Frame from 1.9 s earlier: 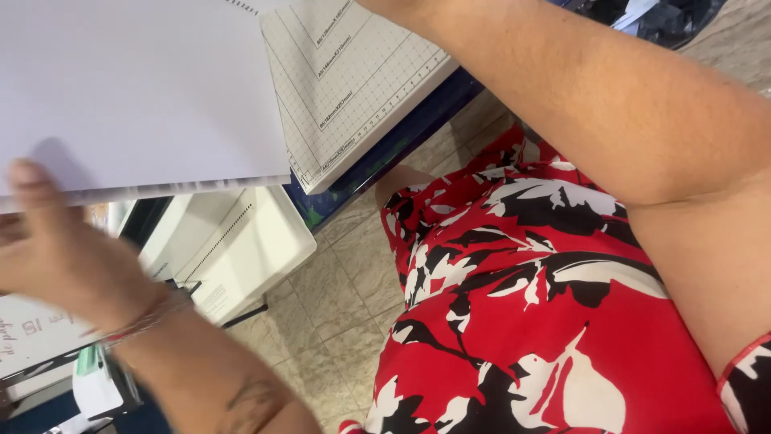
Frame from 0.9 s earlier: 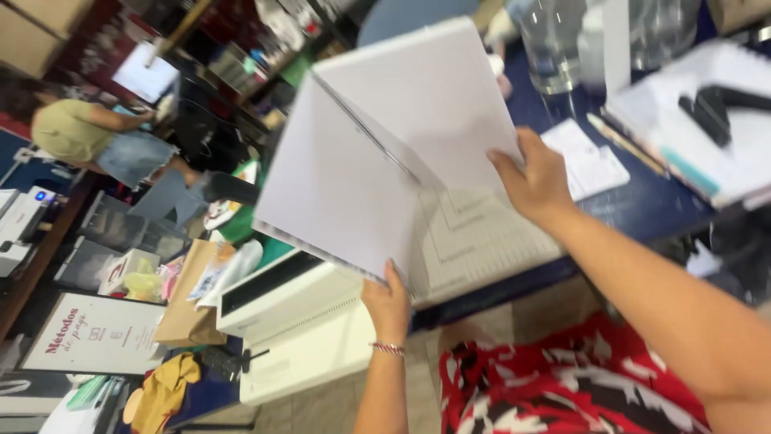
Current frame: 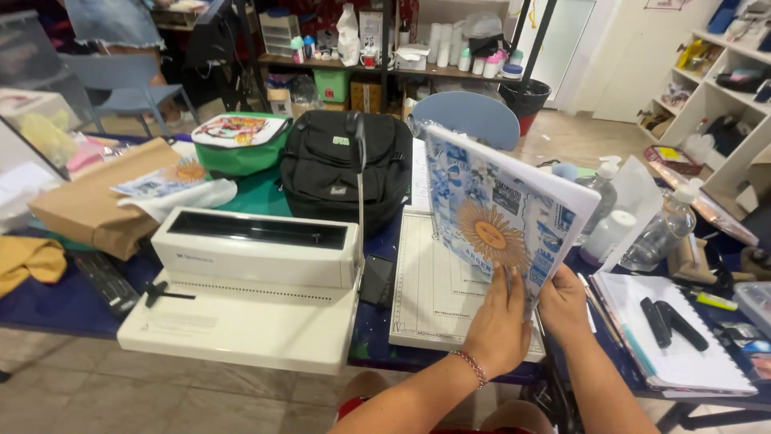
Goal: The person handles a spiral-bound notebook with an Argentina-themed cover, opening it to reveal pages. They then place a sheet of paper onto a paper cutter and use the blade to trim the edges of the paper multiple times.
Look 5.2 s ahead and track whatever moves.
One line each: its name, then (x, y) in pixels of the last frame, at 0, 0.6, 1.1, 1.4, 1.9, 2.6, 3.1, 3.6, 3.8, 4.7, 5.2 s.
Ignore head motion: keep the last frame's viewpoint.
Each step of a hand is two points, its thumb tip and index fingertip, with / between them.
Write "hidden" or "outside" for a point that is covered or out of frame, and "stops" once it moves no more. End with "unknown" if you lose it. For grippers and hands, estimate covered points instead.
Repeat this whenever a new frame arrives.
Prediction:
spiral notebook with Argentina sun cover: (504, 215) (532, 208) (540, 212) (563, 236) (492, 323) (465, 357) (469, 359) (447, 363) (454, 361) (451, 326) (460, 319)
left hand: (529, 322)/(516, 271) (530, 313)/(523, 268) (510, 307)/(490, 261) (439, 276)/(432, 264) (404, 309)/(404, 295) (389, 330)/(393, 325) (378, 334)/(388, 328) (361, 326)/(378, 321) (354, 314)/(389, 313) (374, 332)/(382, 323) (391, 352)/(388, 330)
right hand: (535, 268)/(528, 257) (567, 265)/(550, 251) (541, 279)/(543, 269) (562, 320)/(572, 291) (582, 353)/(600, 327) (597, 368)/(588, 349) (589, 374)/(578, 349) (555, 406)/(525, 389) (566, 367)/(535, 346) (514, 221)/(533, 201) (512, 209)/(536, 201)

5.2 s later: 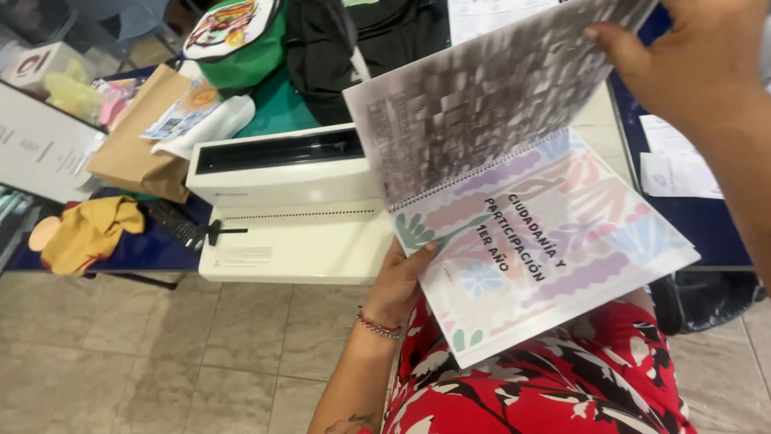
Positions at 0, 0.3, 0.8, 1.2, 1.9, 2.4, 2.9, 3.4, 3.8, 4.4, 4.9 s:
spiral notebook with Argentina sun cover: (512, 199) (517, 201) (520, 241) (509, 245) (505, 235) (558, 146) (532, 118) (534, 120) (539, 126) (547, 132) (546, 127)
left hand: (434, 246)/(430, 221) (437, 247)/(433, 222) (365, 225)/(425, 208) (423, 235)/(422, 215) (407, 246)/(397, 218) (425, 198)/(421, 173) (459, 155)/(450, 148) (456, 129)/(447, 126) (465, 144)/(449, 138) (469, 139)/(461, 123) (459, 133)/(460, 115)
right hand: (586, 27)/outside (596, 23)/outside (673, 129)/(683, 122) (675, 266)/(666, 224) (655, 252)/(646, 229) (637, 181)/(635, 143) (634, 69)/(655, 33) (617, 75)/(668, 27) (629, 87)/outside (700, 59)/outside (732, 53)/outside

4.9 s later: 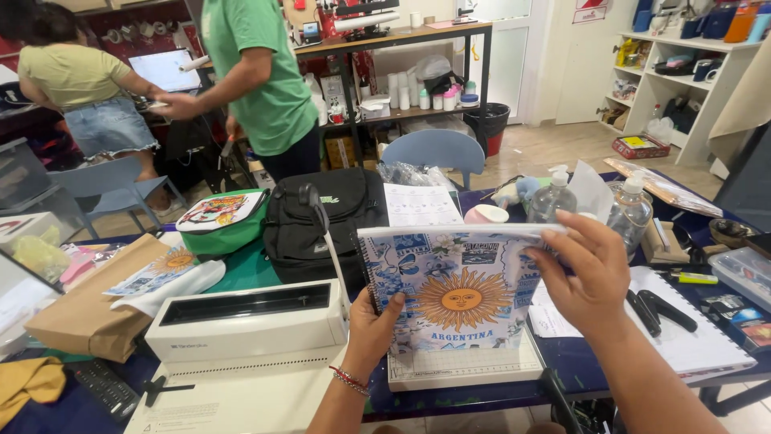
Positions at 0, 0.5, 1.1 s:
right hand: (533, 251)/(546, 232) (539, 258)/(549, 254) (511, 273)/(521, 248)

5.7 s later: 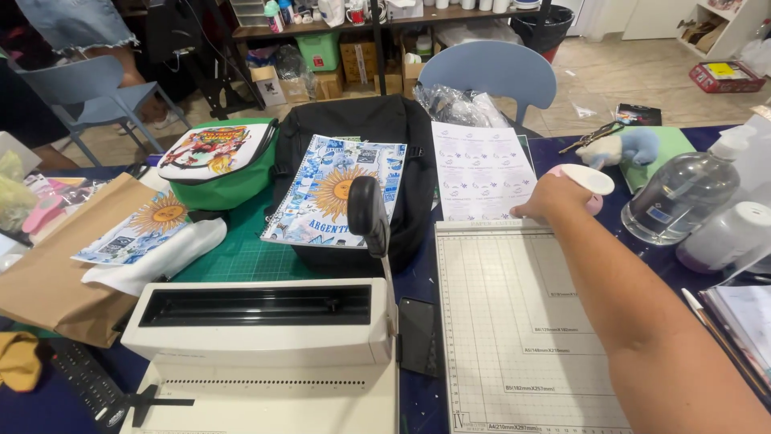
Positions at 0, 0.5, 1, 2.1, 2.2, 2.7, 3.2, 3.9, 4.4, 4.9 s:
white sheet printed with purple cards: (482, 171) (490, 106) (561, 229) outside outside (553, 375) (539, 337) (520, 334) (535, 336) (536, 324)
paper cutter blade arm with black handle: hidden (658, 331) (658, 331) (658, 331) (658, 331) (658, 331) (698, 421) (746, 413) outside outside
right hand: (512, 213)/(550, 193) (550, 160)/(554, 152) (682, 280)/(682, 284) outside outside outside/(720, 413) outside outside outside outside

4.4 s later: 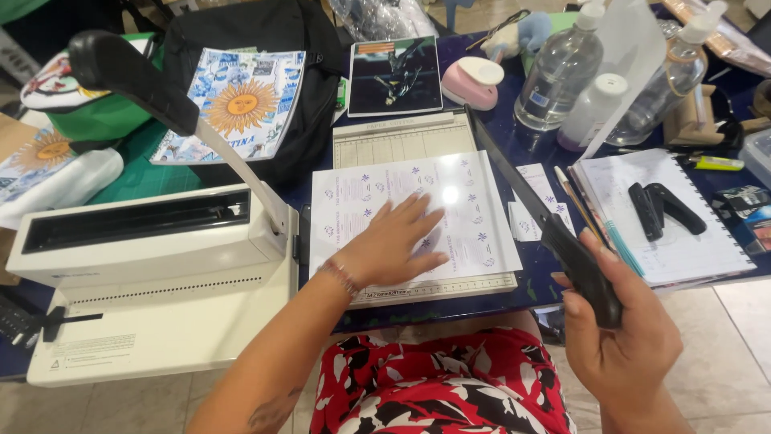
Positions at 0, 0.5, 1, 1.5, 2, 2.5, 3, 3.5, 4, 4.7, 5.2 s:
white sheet printed with purple cards: (413, 222) (422, 214) (422, 212) (418, 212) (418, 212) (417, 211) (418, 211) (416, 209) (404, 221) (465, 264) (431, 226)
paper cutter blade arm with black handle: (540, 217) (524, 197) (511, 201) (505, 206) (501, 210) (497, 209) (508, 210) (504, 221) (536, 225) (547, 246) (524, 239)
left hand: (446, 258)/(444, 213) (494, 249)/(477, 169) stops
right hand: (572, 298)/(601, 256) (554, 306)/(587, 283) (549, 319)/(578, 301) (548, 322)/(574, 306) (548, 322)/(573, 308) (548, 323)/(573, 308) (546, 316)/(570, 298) (528, 339)/(539, 324) (554, 308)/(573, 294) (564, 284)/(582, 266) (567, 286)/(581, 265)

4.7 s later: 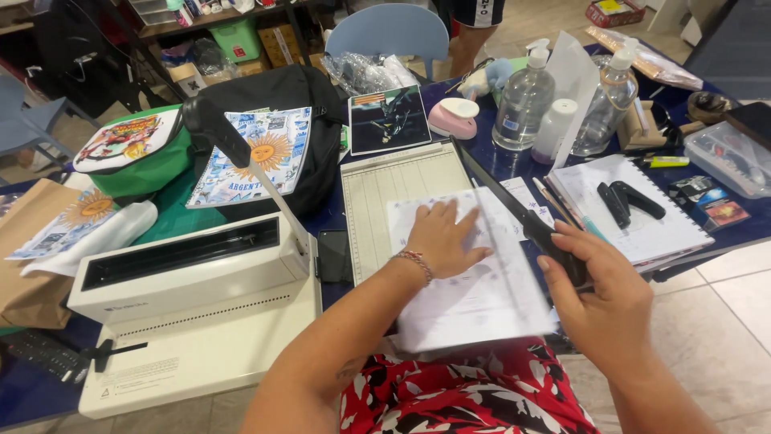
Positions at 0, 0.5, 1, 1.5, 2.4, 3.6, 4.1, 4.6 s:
white sheet printed with purple cards: (467, 268) (434, 239) (422, 229) (422, 223) stops
paper cutter blade arm with black handle: (520, 215) (514, 213) (508, 212) (510, 219) (508, 221) (508, 219) (509, 219) (503, 233)
left hand: (490, 254)/(479, 220) (458, 251)/(423, 225) (485, 240)/(457, 184) (484, 243)/(461, 182) stops
right hand: (546, 258)/(557, 240) (550, 261)/(557, 240) (544, 264)/(555, 242) (544, 276)/(556, 254) (544, 278)/(556, 258) (542, 276)/(553, 256) (542, 275)/(552, 256) (532, 306)/(544, 293)

